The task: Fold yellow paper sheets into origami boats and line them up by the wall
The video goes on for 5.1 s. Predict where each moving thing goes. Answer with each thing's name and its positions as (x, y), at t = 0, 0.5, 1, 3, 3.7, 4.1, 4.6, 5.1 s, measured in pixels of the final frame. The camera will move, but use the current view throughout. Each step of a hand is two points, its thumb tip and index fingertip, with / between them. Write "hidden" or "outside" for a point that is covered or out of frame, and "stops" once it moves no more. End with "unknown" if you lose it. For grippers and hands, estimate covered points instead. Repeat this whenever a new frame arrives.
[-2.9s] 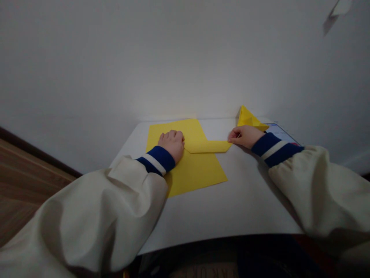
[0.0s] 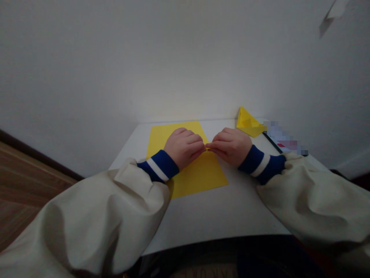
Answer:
yellow origami boat: (207, 148) (207, 146) (207, 142) (210, 129) (212, 119) (211, 117) (210, 121) (214, 124)
left hand: (206, 148)/(200, 150) (203, 145)/(200, 146) (193, 142)/(195, 138) (202, 144)/(200, 120) unknown
right hand: (209, 150)/(207, 148) (211, 147)/(217, 147) (214, 144)/(223, 143) (209, 140)/(207, 129) (208, 133)/(215, 123) (209, 136)/(211, 124) (209, 141)/(210, 126) (211, 144)/(210, 131)

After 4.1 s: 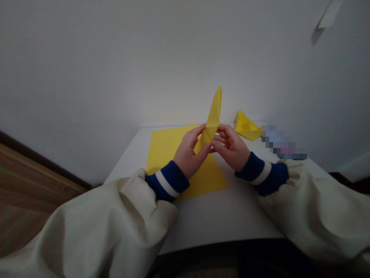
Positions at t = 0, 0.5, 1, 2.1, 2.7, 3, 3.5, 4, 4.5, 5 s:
yellow origami boat: (212, 124) (211, 127) (215, 130) (220, 140) (218, 140) (215, 137) (213, 137) (214, 139) (212, 137) (210, 149)
left hand: (211, 144)/(208, 125) (212, 149)/(209, 124) (209, 148)/(210, 124) (204, 152)/(213, 126) (203, 153)/(209, 126) (204, 152)/(201, 137) (204, 151)/(202, 139) (202, 151)/(206, 136) (204, 150)/(203, 140) (202, 160)/(202, 157)
right hand: (210, 142)/(212, 130) (210, 147)/(211, 132) (212, 150)/(211, 137) (211, 149)/(206, 133) (208, 154)/(208, 135) (207, 152)/(214, 133) (208, 151)/(214, 134) (208, 151)/(210, 137) (210, 154)/(213, 136) (214, 160)/(213, 156)

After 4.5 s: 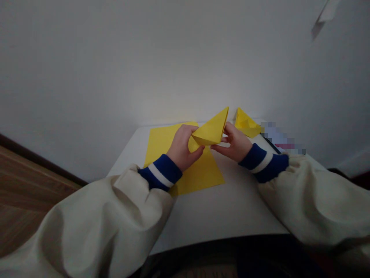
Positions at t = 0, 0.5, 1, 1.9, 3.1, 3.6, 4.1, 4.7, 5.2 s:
yellow origami boat: (211, 131) (209, 144) (208, 144) (202, 141) (201, 142) (201, 143) (201, 142) (209, 133) (211, 137)
left hand: (203, 145)/(202, 134) (200, 155)/(200, 152) (201, 153)/(200, 151) (195, 143)/(192, 139) unknown
right hand: (209, 148)/(211, 130) (213, 155)/(211, 151) (214, 150)/(212, 148) (217, 143)/(215, 142) (216, 148)/(216, 148) (215, 149)/(212, 141) (215, 148)/(216, 138) (211, 143)/(220, 144) (220, 147)/(218, 140)

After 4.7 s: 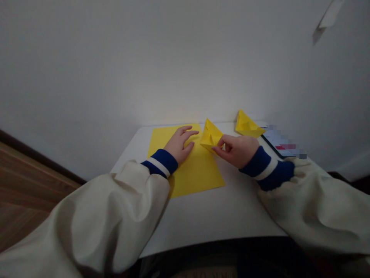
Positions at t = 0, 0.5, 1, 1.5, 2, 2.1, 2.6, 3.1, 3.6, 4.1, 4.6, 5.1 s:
yellow origami boat: (211, 137) (213, 140) (206, 144) (208, 142) (227, 131) (228, 131) (229, 130) (232, 128) stops
yellow paper sheet: (188, 164) (188, 164) (188, 164) (188, 164) (188, 164) (188, 164) (188, 164) (188, 164) (187, 164) (186, 140) (185, 143) (187, 144)
left hand: (192, 142)/(196, 133) (199, 152)/(203, 141) (187, 143)/(192, 144) (187, 145)/(186, 129) (194, 158)/(193, 147) (193, 159)/(192, 147) (195, 159)/(194, 147) (196, 156)/(195, 143) (195, 151)/(194, 141) (210, 168)/(201, 162) (209, 171)/(207, 165) (206, 171)/(199, 168)
right hand: (214, 147)/(222, 147) (222, 151)/(220, 143) (226, 148)/(221, 142) (224, 144)/(228, 145) (231, 136)/(240, 141) (232, 135)/(240, 140) (226, 135)/(236, 127) (217, 185)/(203, 173) (216, 172)/(203, 167) (214, 161)/(209, 163) (211, 164)/(211, 163) (213, 168)/(212, 165)

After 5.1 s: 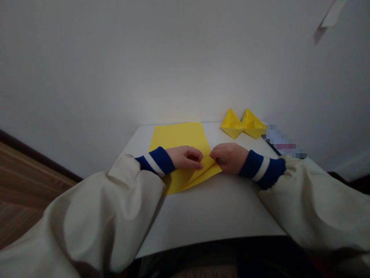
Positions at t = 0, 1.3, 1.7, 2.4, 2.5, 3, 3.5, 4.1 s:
yellow paper sheet: (185, 142) (200, 164) (203, 163) (205, 165) (205, 165) (205, 165) (208, 170) (204, 165)
stack of yellow paper: (203, 177) (160, 144) (159, 142) (159, 174) (164, 179) (148, 148) (179, 177) (179, 177)
left hand: (204, 169)/(197, 166) (194, 156)/(190, 142) (191, 160)/(184, 138) (183, 154)/(171, 146) (187, 148)/(178, 138) (194, 146)/(182, 135) (191, 148)/(179, 133) (193, 148)/(181, 136)
right hand: (211, 166)/(210, 163) (226, 141)/(220, 156) (219, 165)/(212, 150) (221, 173)/(211, 150) (219, 173)/(211, 149) (219, 166)/(215, 145) (226, 178)/(215, 145) (231, 188)/(211, 153)

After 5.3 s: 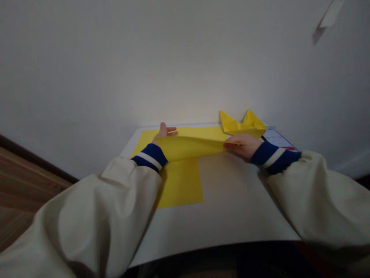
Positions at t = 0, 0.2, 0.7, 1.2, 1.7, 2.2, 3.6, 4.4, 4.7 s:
yellow paper sheet: (198, 148) (205, 135) (205, 138) (206, 145) (208, 153) (208, 155) (211, 160) (215, 167) (216, 166)
right hand: (224, 147)/(221, 147) (223, 140)/(223, 142) (220, 144)/(224, 123) (223, 149)/(224, 121) (228, 154)/(226, 152) (225, 149)/(223, 142) (228, 150)/(231, 148) (220, 146)/(224, 147) (222, 144)/(225, 144)

